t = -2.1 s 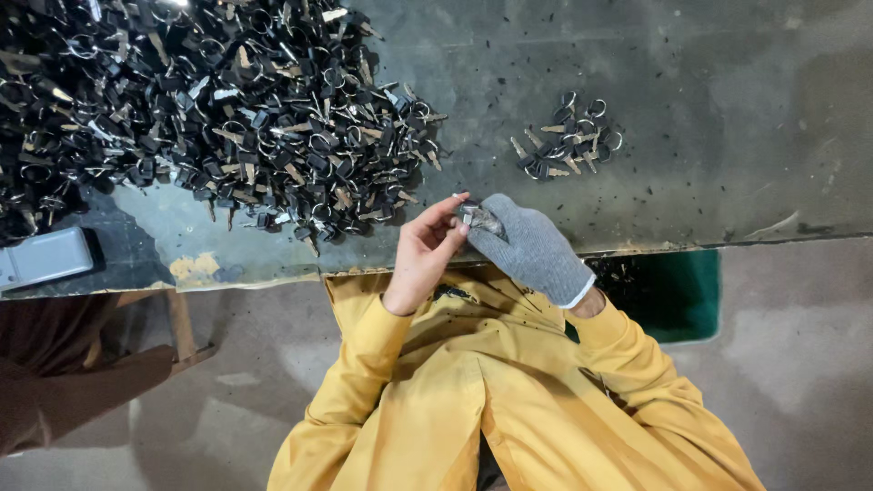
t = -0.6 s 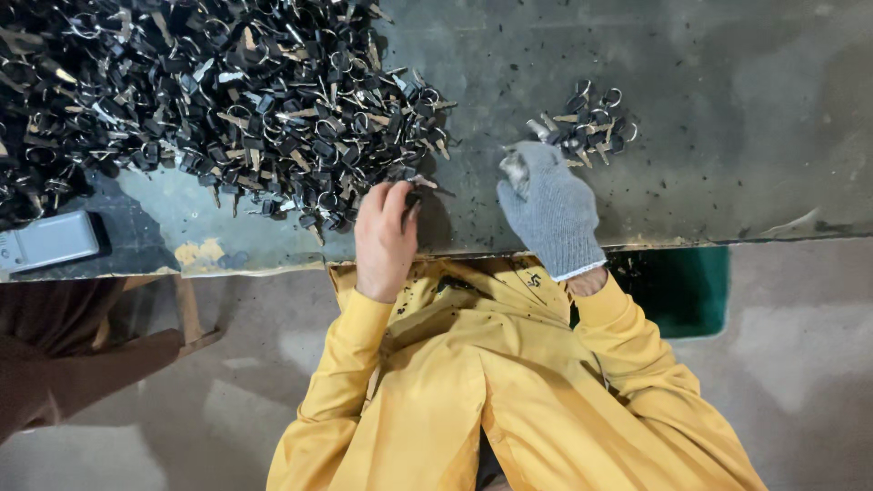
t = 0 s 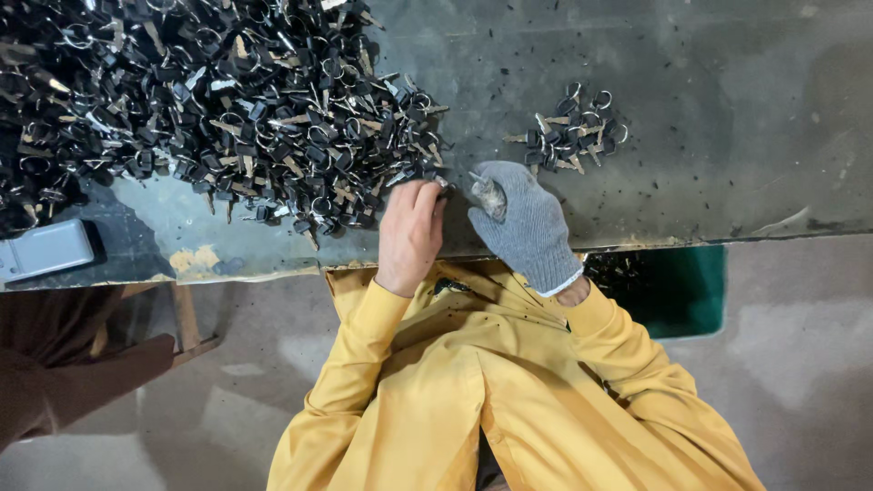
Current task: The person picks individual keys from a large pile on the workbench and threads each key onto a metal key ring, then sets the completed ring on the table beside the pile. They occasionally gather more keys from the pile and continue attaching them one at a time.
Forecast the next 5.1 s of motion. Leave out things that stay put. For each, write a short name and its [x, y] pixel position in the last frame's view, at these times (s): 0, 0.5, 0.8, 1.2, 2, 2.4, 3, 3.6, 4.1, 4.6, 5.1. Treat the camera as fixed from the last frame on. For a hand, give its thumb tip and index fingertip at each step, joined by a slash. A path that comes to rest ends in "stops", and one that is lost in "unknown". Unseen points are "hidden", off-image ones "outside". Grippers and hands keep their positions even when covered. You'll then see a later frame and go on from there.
small blade tool with wrapped handle: [490, 196] [475, 215] [466, 213] [459, 217] [468, 215] [462, 211] [465, 214] [467, 221] [468, 226] [484, 221] [489, 213]
black-headed keys on a ring: [439, 187] [450, 196] [450, 198] [454, 203] [455, 203] [455, 202] [454, 202] [455, 195] [456, 197] [456, 196] [459, 205]
left hand: [440, 201]/[435, 192] [447, 211]/[440, 200] [442, 213]/[438, 202] [441, 220]/[440, 209] [440, 218]/[439, 204] [440, 231]/[446, 215] [444, 226]/[444, 211] [445, 220]/[447, 197] [445, 219]/[444, 197] [445, 217]/[440, 191] [459, 213]/[456, 198]
right hand: [473, 215]/[483, 176] [467, 226]/[483, 208] [461, 222]/[475, 207] [461, 225]/[480, 216] [465, 222]/[484, 210] [464, 217]/[482, 209] [466, 221]/[478, 209] [461, 226]/[476, 215] [467, 229]/[482, 218] [474, 230]/[495, 214] [477, 221]/[500, 208]

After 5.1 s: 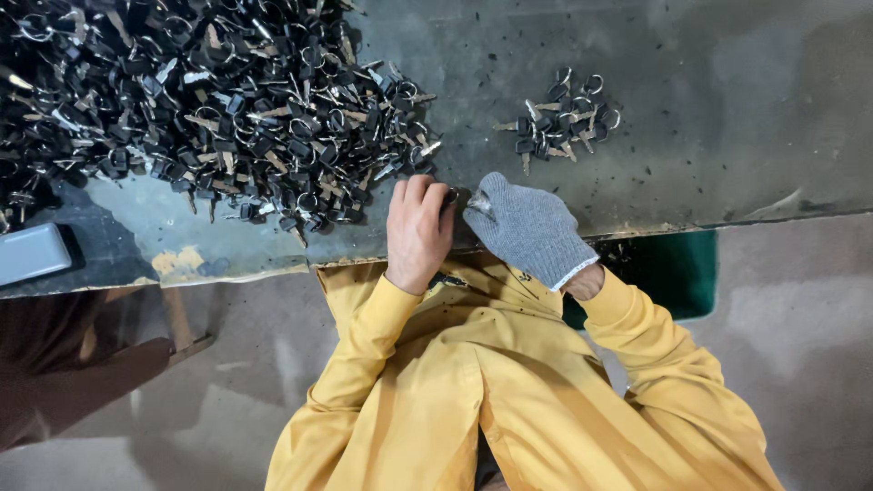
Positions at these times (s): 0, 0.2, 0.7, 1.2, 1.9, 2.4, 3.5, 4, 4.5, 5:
small blade tool with wrapped handle: [480, 203] [472, 204] [479, 196] [489, 170] [463, 217] [456, 200] [454, 202] [465, 220] [491, 195] [459, 208]
black-headed keys on a ring: [450, 196] [453, 199] [449, 197] [510, 148] [530, 157] stops
black-headed keys on a ring: hidden hidden hidden [438, 175] [442, 188] [440, 180] [440, 181] [451, 201] [460, 207] [446, 185]
left hand: [450, 205]/[446, 189] [447, 212]/[446, 196] [447, 207]/[445, 194] [440, 194]/[440, 166] [439, 202]/[433, 189] [433, 211]/[436, 197] [435, 209]/[432, 184] [443, 213]/[448, 186] [450, 216]/[450, 196] [433, 216]/[432, 202]
right hand: [469, 212]/[491, 198] [466, 209]/[486, 200] [469, 207]/[492, 192] [478, 188]/[493, 167] [452, 236]/[461, 205] [455, 207]/[472, 197] [455, 210]/[472, 197] [452, 230]/[464, 204] [474, 217]/[480, 185] [456, 215]/[470, 200]

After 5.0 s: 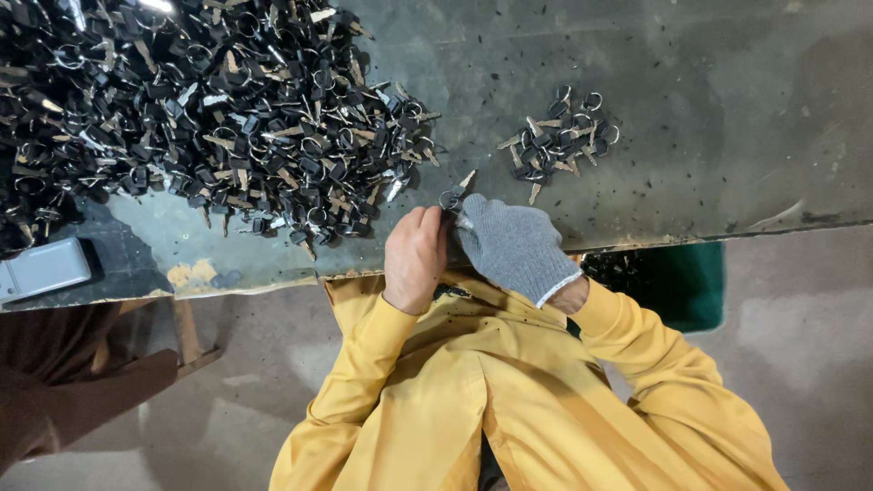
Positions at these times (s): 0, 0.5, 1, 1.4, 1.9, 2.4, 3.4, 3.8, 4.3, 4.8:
small blade tool with wrapped handle: [464, 221] [466, 222] [469, 223] [475, 224] [459, 219] [470, 223] [512, 197] [514, 177] [480, 221] [497, 214]
black-headed keys on a ring: [452, 199] [453, 201] [457, 205] [449, 205] [448, 203] [449, 195] [479, 211] [532, 155] [545, 176] [545, 176]
black-headed keys on a ring: hidden hidden hidden hidden hidden hidden [404, 182] [404, 186] [449, 242] [465, 234]
left hand: [439, 229]/[438, 216] [439, 227]/[441, 213] [446, 228]/[443, 216] [444, 229]/[441, 213] [440, 235]/[443, 222] [437, 234]/[445, 199] [463, 239]/[467, 211] [404, 217]/[412, 180] [461, 236]/[444, 239] [456, 244]/[446, 238]
right hand: [461, 228]/[475, 213] [473, 224]/[484, 219] [469, 234]/[485, 217] [467, 233]/[486, 220] [462, 224]/[474, 214] [466, 232]/[484, 219] [491, 208]/[507, 186] [500, 192]/[515, 162] [464, 246]/[471, 199] [482, 227]/[493, 198]

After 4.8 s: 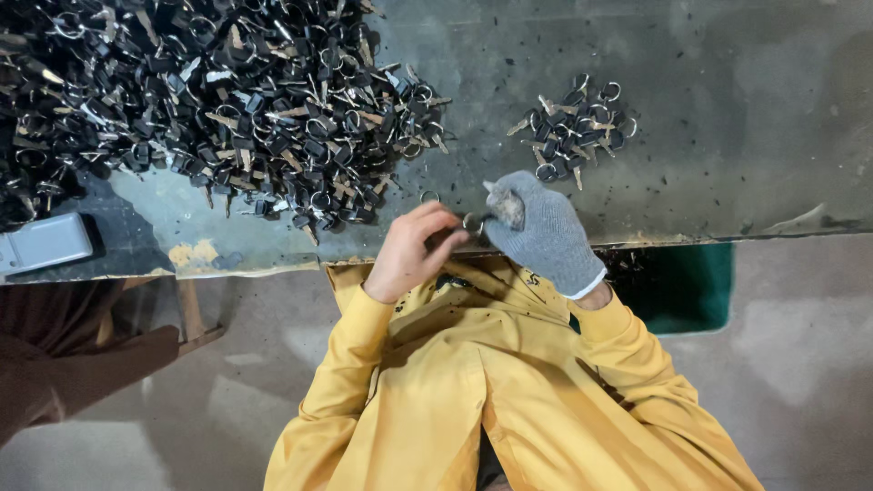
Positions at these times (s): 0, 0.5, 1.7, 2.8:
small blade tool with wrapped handle: [505, 206] [465, 220] hidden hidden
black-headed keys on a ring: [471, 225] [457, 199] stops
left hand: [461, 234]/[451, 227] [445, 221]/[439, 209] [440, 227]/[446, 216] [447, 229]/[453, 205]
right hand: [488, 218]/[500, 189] [460, 229]/[474, 214] [468, 227]/[483, 218] [468, 236]/[481, 221]

